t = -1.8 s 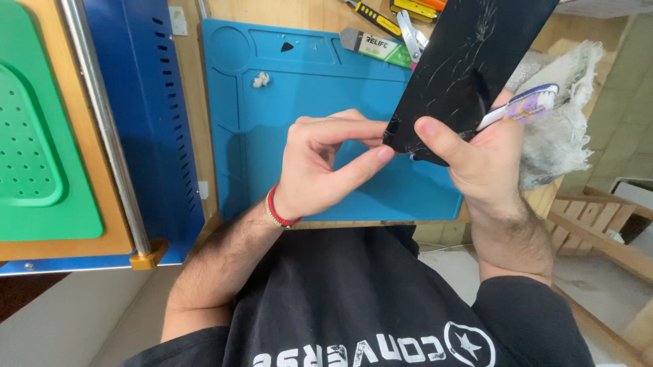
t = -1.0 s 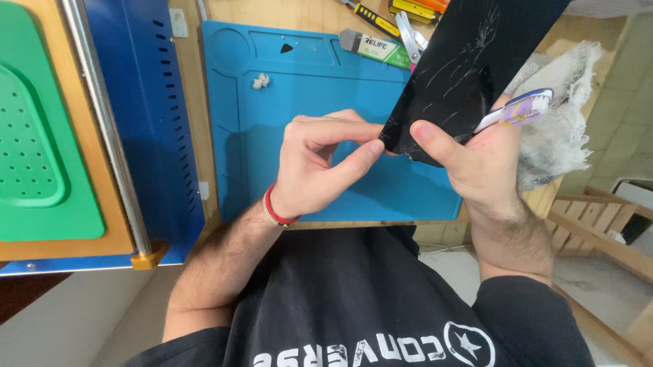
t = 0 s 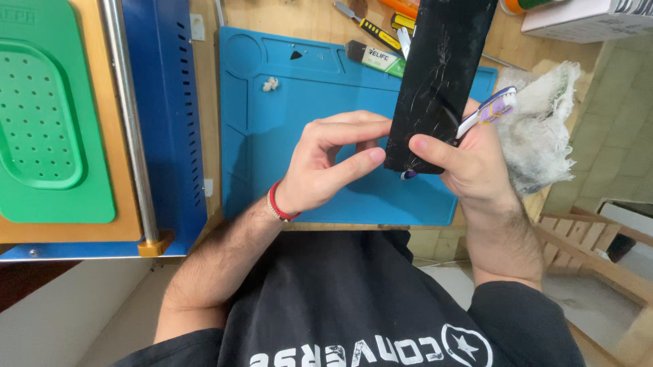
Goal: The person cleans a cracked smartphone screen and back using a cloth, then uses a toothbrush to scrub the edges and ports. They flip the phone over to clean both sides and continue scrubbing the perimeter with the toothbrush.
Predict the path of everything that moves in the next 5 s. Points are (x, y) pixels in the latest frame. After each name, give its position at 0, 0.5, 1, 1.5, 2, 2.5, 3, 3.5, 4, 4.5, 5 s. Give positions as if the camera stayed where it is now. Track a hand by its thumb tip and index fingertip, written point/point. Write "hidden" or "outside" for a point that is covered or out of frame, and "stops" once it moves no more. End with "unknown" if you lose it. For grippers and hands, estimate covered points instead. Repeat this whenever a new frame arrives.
cracked black smartphone screen: (441, 76) (446, 79) (458, 72) (429, 112) (364, 172) (375, 184) (368, 182) (361, 179) (359, 176) (363, 175) (366, 175)
purple and white toothbrush: (464, 128) (466, 130) (468, 131) (529, 127) (496, 130) (461, 139) (440, 131) (441, 123) (445, 116) (461, 123) (439, 127)
left hand: (382, 156)/(400, 132) (381, 157)/(401, 130) (389, 175)/(405, 125) (331, 116)/(326, 106) (373, 141)/(369, 139) (395, 165)/(399, 151) (391, 156)/(398, 141) (395, 156)/(391, 140) (395, 151)/(393, 137) (393, 150)/(389, 138) (396, 150)/(395, 135)
right hand: (412, 146)/(418, 111) (414, 141)/(421, 109) (417, 140)/(428, 106) (559, 128)/(496, 110) (538, 160)/(470, 147) (441, 211)/(460, 169) (433, 190)/(443, 161) (423, 161)/(440, 152) (430, 148)/(447, 147) (450, 150)/(459, 151) (412, 162)/(440, 156)

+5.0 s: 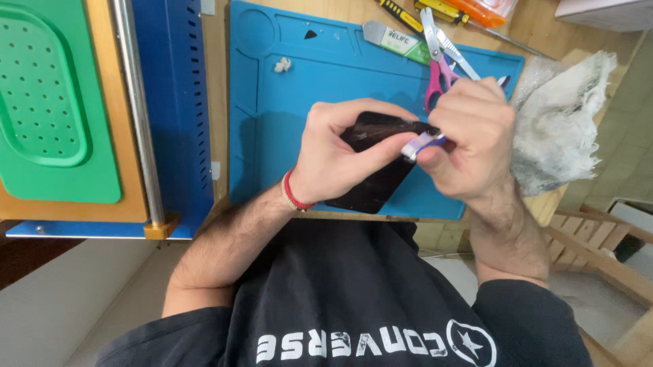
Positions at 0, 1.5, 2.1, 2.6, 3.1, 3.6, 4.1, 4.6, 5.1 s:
cracked black smartphone screen: (380, 168) (426, 104) (338, 97) (338, 92) (335, 82) (329, 87) (325, 81) (330, 84) (342, 83)
purple and white toothbrush: (459, 120) (541, 103) (479, 135) (483, 104) (494, 107) (491, 112) (492, 109) (475, 109) (456, 113)
left hand: (412, 143)/(412, 127) (361, 128)/(419, 131) (390, 131)/(393, 95) (386, 120)/(389, 103) (380, 116)/(374, 102) (374, 116)/(371, 104) (372, 113)/(368, 102) (376, 112)/(373, 103) (380, 110)/(385, 91)
right hand: (430, 157)/(457, 151) (504, 93)/(512, 93) (450, 173)/(437, 119) (445, 113)/(451, 111) (432, 103)/(453, 108) (416, 116)/(445, 118) (420, 118)/(445, 116) (448, 111)/(442, 99) (426, 110)/(417, 97)

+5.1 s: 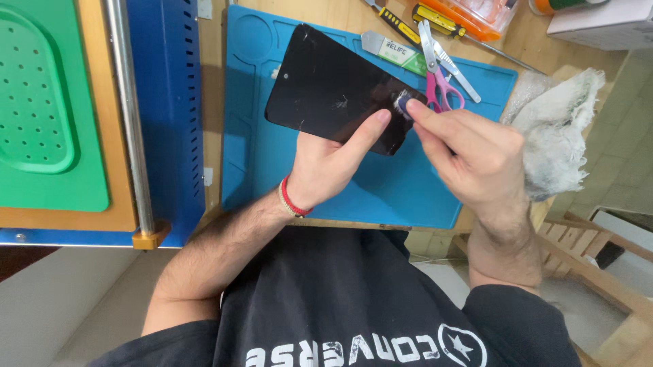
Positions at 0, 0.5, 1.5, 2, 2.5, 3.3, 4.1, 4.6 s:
cracked black smartphone screen: (342, 92) (333, 109) (326, 130) (328, 131) (326, 124) (330, 127) (328, 119) (335, 124)
purple and white toothbrush: (454, 124) (476, 126) (457, 139) (482, 119) (470, 121) (478, 128) (479, 126) (472, 125)
left hand: (380, 120)/(384, 101) (375, 139)/(375, 123) (363, 148)/(367, 130) (361, 153)/(360, 128) (358, 145)/(358, 124) (370, 149)/(376, 124) (360, 146)/(360, 120) (365, 150)/(366, 136)
right hand: (424, 120)/(416, 108) (455, 122)/(410, 127) (417, 146)/(389, 142) (436, 135)/(407, 129) (435, 128)/(405, 119) (415, 140)/(416, 130) (406, 141)/(401, 138) (433, 144)/(444, 120)

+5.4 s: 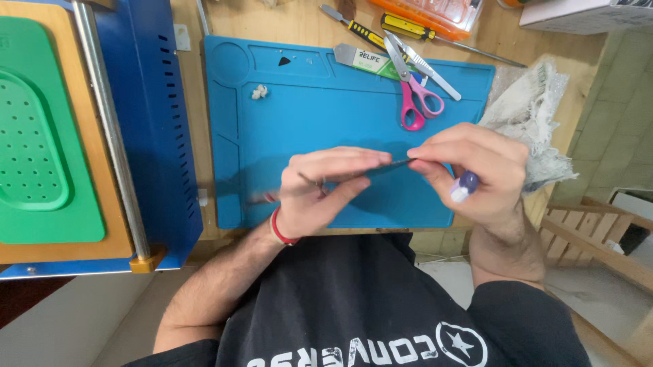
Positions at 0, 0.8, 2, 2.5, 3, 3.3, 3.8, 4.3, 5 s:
cracked black smartphone screen: (342, 178) (363, 229) (368, 216) (370, 217) (369, 213) (370, 210) (352, 211) (325, 146) (360, 196)
purple and white toothbrush: (469, 181) (478, 172) (471, 165) (480, 169) (474, 167) (466, 166) (465, 165) (459, 186) (448, 187)
left hand: (370, 188)/(379, 173) (370, 203)/(383, 205) (369, 213)/(371, 223) (369, 212)/(370, 223) (371, 210)/(372, 219) (371, 205)/(374, 215) (354, 187)/(366, 190) (349, 162)/(347, 139) (362, 182)/(391, 175)
right hand: (413, 164)/(413, 159) (425, 165)/(425, 169) (429, 158)/(408, 162) (426, 165)/(430, 163) (430, 157)/(416, 170) (424, 156)/(398, 178) (418, 148)/(400, 161) (406, 164)/(406, 168) (400, 172)/(399, 161)

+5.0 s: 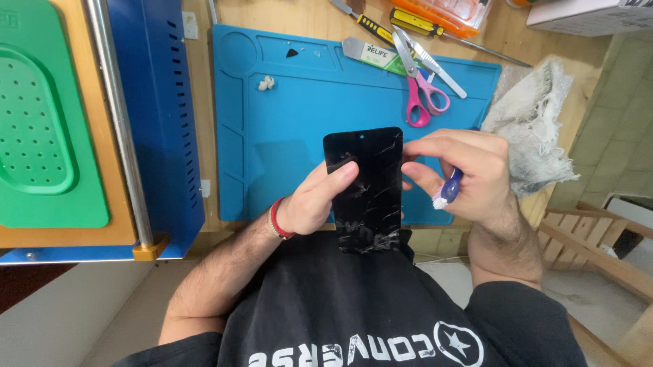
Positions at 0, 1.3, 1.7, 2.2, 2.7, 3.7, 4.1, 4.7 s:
cracked black smartphone screen: (365, 190) (372, 178) (380, 176) (375, 173) stops
purple and white toothbrush: (454, 181) (477, 45) (443, 47) (427, 54) (443, 56) (447, 42) (446, 46) (454, 43)
silver metal scalpel: (441, 72) (441, 72) (441, 72) (441, 72) (441, 72) (443, 64) (456, 70) (470, 61)
left hand: (368, 176)/(396, 170) (376, 164)/(358, 176) (373, 166)/(378, 170) (376, 159)/(382, 161) (374, 158)/(381, 159) (375, 160)/(369, 166) (374, 158)/(377, 159) (371, 156)/(372, 156)
right hand: (406, 167)/(405, 156) (483, 63)/(479, 30) (441, 62)/(456, 61) (404, 94)/(418, 80) (446, 69)/(451, 71) (448, 78)/(456, 79) (445, 77)/(457, 67) (475, 69)/(477, 74)

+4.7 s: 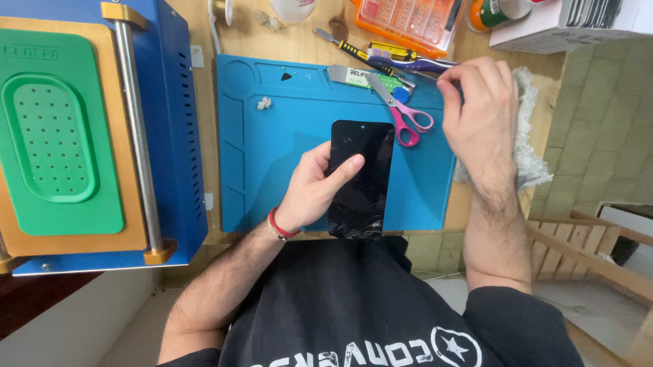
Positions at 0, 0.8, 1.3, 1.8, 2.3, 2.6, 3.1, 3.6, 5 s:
cracked black smartphone screen: (360, 179) (321, 180) (322, 163) (362, 189) (360, 193) (363, 193) (366, 192) (366, 194) (363, 181)
purple and white toothbrush: (426, 65) (425, 79) stops
silver metal scalpel: (441, 80) (483, 85) (492, 116) (509, 114) (471, 108) (456, 108) (462, 120) (455, 101) (432, 115)
left hand: (360, 164)/(361, 165) (324, 147)/(343, 150) (295, 139)/(354, 112) (349, 166)/(389, 151) (349, 171)/(382, 180) (351, 176)/(381, 195) (354, 176)/(381, 197) (356, 179)/(381, 200) (366, 166)/(361, 172)
right hand: (446, 86)/(448, 90) (462, 187)/(475, 109) (475, 153)/(481, 142) (529, 108)/(519, 117) (484, 115)/(472, 113) (474, 113)/(438, 106) (441, 126)/(437, 119) (431, 114)/(428, 120) (377, 148)/(388, 143)

